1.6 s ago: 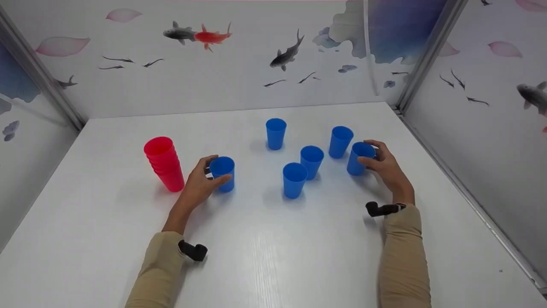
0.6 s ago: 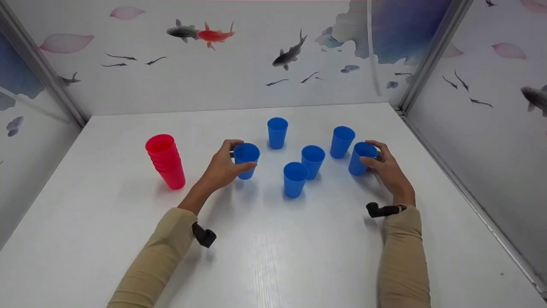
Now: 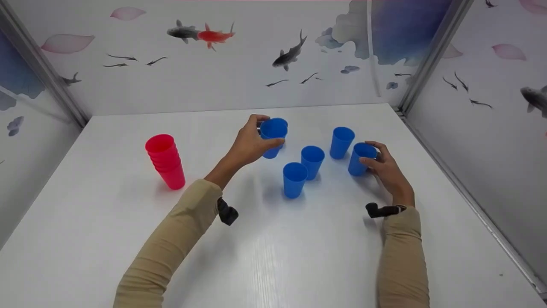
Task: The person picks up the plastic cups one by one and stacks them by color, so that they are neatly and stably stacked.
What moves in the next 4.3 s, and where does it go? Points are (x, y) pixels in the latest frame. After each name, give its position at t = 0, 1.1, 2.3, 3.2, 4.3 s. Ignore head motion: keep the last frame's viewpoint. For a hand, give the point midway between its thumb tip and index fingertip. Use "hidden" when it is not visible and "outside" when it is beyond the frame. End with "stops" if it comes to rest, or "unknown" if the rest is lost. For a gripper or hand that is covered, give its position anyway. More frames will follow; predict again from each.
blue plastic cup: (273, 138) (349, 125) (368, 145) (366, 149) (366, 149)
left hand: (280, 130) (356, 119) (373, 135) (334, 134) (302, 160)

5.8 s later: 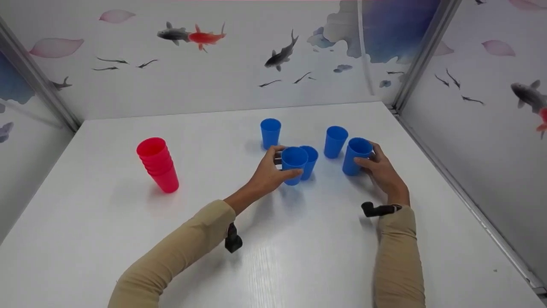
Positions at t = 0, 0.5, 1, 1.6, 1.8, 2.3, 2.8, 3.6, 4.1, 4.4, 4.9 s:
blue plastic cup: (293, 165) (304, 154) (323, 142) (346, 128) (352, 125) (363, 128) (362, 137) (361, 145) stops
left hand: (298, 159) (308, 148) (328, 134) (351, 120) (356, 118) (366, 121) (365, 128) (339, 128) (323, 137) (316, 143) (309, 154)

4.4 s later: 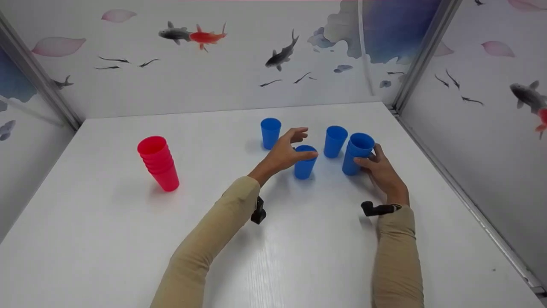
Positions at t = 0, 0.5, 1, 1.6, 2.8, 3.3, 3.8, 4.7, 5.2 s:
blue plastic cup: (305, 163) (305, 163) (306, 161) (313, 152) (366, 122) (368, 130) (363, 141) stops
left hand: (316, 142) (309, 154) (309, 157) (316, 147) (369, 119) (369, 125) (352, 121) (284, 118) (270, 124)

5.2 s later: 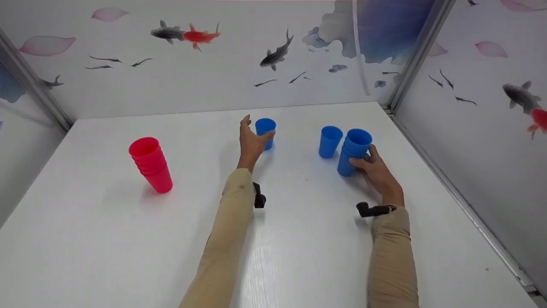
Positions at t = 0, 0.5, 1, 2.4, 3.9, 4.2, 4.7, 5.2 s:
blue plastic cup: (266, 133) (266, 132) (267, 132) (316, 111) (361, 138) stops
left hand: (265, 124) (270, 126) (271, 126) (321, 100) (359, 119) (342, 118) (329, 130) (332, 132)

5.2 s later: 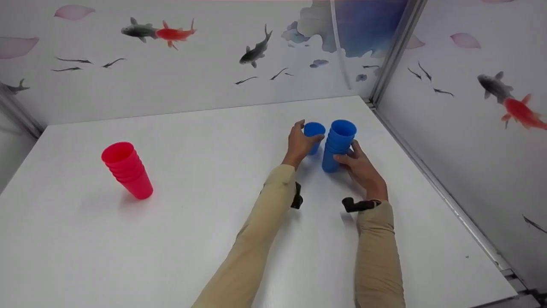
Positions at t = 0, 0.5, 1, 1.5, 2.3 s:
blue plastic cup: (314, 137) (312, 137) (309, 125) (324, 106) (345, 120)
left hand: (315, 129) (313, 128) (314, 114) (333, 94) (351, 110)

